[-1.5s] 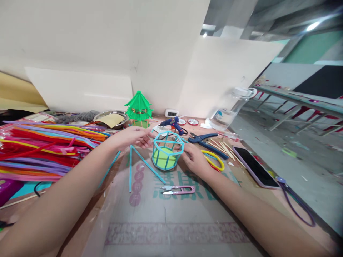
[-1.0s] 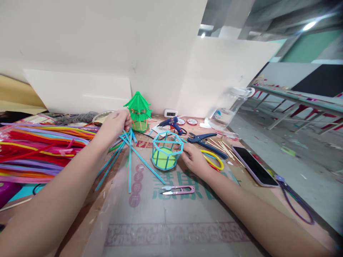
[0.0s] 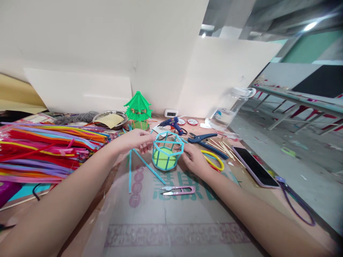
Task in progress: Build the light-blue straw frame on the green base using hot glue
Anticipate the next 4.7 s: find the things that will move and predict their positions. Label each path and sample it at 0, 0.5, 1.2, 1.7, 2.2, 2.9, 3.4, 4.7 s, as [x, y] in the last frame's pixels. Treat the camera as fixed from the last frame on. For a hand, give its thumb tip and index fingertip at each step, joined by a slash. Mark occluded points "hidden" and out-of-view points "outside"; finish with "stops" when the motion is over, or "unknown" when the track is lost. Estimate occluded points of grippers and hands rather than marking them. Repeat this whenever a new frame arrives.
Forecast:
left hand: [157, 140]/[153, 146] [156, 142]/[154, 145] [153, 139]/[153, 143] [140, 120]/[135, 124] [149, 135]/[146, 139] [158, 144]/[152, 147] [151, 133]/[147, 140] [157, 139]/[151, 146]
right hand: [180, 152]/[175, 151] [180, 152]/[175, 152] [179, 152]/[174, 152] [179, 152]/[174, 151] [179, 152]/[174, 152] [179, 152]/[175, 152] [190, 145]/[190, 134] [190, 141]/[191, 143]

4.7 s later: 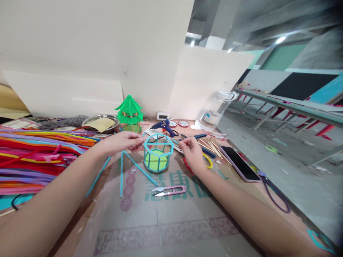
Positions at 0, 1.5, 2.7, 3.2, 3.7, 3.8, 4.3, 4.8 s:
right hand: [180, 142]/[181, 143] [176, 149]/[171, 145] [182, 138]/[185, 142] [181, 138]/[182, 141] [179, 140]/[177, 144] [179, 140]/[178, 147] [180, 143]/[177, 143] [177, 149]/[171, 144]

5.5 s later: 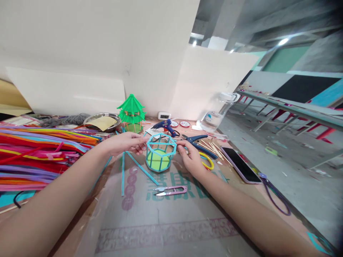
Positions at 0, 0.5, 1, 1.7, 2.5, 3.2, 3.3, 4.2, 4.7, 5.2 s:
left hand: [150, 139]/[148, 147] [151, 142]/[149, 148] [151, 142]/[149, 148] [152, 139]/[149, 148] [154, 139]/[147, 150] [154, 141]/[149, 149] [155, 141]/[149, 149] [153, 141]/[148, 150] [143, 137]/[137, 143] [125, 140]/[126, 140]
right hand: [179, 146]/[175, 146] [178, 152]/[174, 142] [178, 151]/[176, 143] [173, 151]/[171, 154] [179, 149]/[174, 150] [174, 152]/[171, 154] [174, 152]/[171, 154] [181, 152]/[175, 146] [180, 145]/[178, 139] [183, 141]/[181, 137]

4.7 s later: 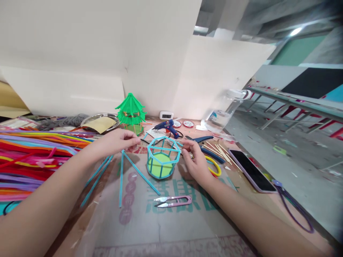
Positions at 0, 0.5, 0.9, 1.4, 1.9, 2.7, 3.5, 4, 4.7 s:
light-blue straw frame on green base: [162, 158] [162, 158] [162, 158] [162, 158] [162, 158] [164, 163] stops
short light-blue straw: [181, 145] [181, 145] [181, 145] [184, 147] [184, 126] [165, 155] [160, 149] stops
left hand: [142, 142]/[136, 148] [123, 144]/[125, 143] [125, 155]/[126, 152] [128, 150]/[126, 149] [146, 158]/[152, 140] [150, 169]/[151, 169] [151, 147]/[147, 156] [151, 147]/[148, 156] [152, 148]/[150, 156]
right hand: [184, 149]/[182, 143] [186, 145]/[184, 140] [201, 137]/[197, 137] [187, 150]/[189, 152] [195, 133]/[191, 132] [178, 147]/[177, 150] [171, 150]/[169, 151] stops

